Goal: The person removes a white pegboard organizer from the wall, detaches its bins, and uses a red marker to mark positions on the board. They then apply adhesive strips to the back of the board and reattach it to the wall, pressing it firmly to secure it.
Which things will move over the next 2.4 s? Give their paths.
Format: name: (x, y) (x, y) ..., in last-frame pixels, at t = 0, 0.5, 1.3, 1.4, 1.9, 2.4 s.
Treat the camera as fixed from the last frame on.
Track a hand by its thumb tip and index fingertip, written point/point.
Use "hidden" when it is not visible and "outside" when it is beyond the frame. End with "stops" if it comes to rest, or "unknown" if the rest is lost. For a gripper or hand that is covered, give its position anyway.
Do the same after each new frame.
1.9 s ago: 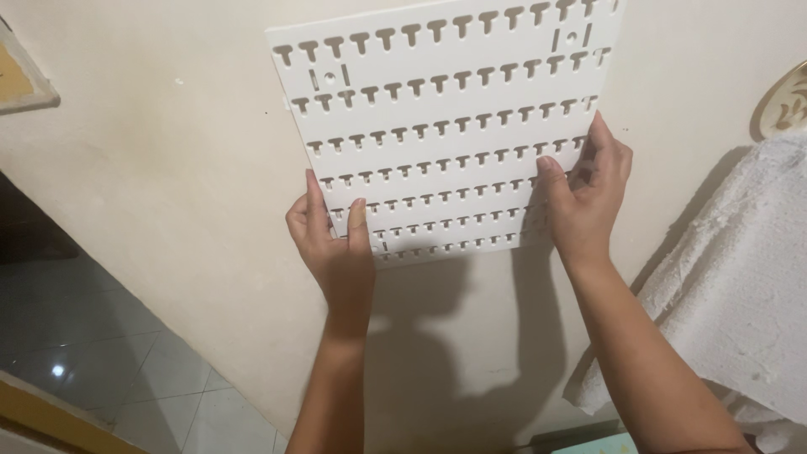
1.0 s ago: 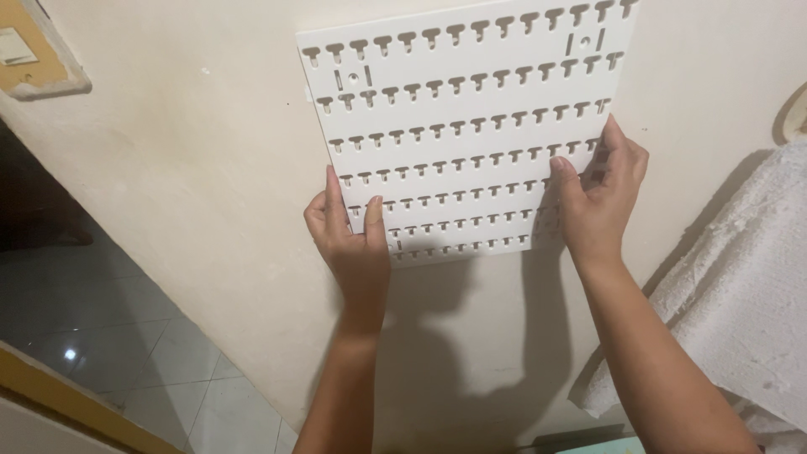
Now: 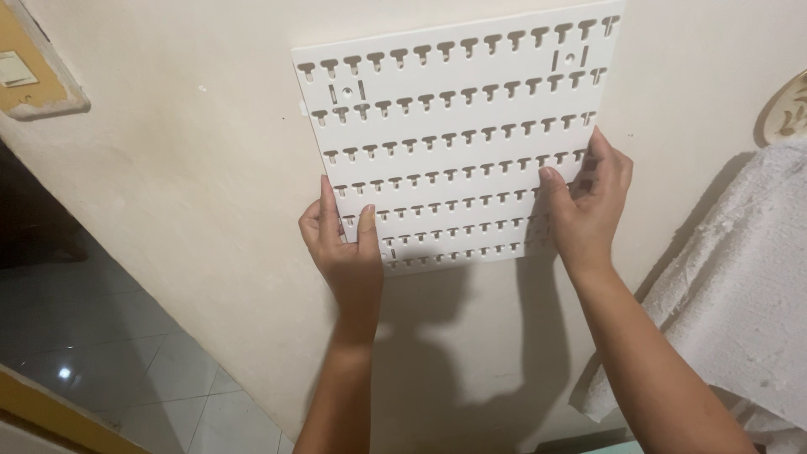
left hand: (368, 211)/(326, 179) (367, 210)/(326, 178) (369, 208)/(328, 180) (369, 208)/(327, 179) (368, 201)/(326, 172) (385, 190)/(360, 148)
right hand: (547, 174)/(588, 128) (547, 171)/(591, 125) (547, 170)/(588, 124) (546, 169)/(587, 123) (546, 161)/(586, 115) (548, 153)/(568, 104)

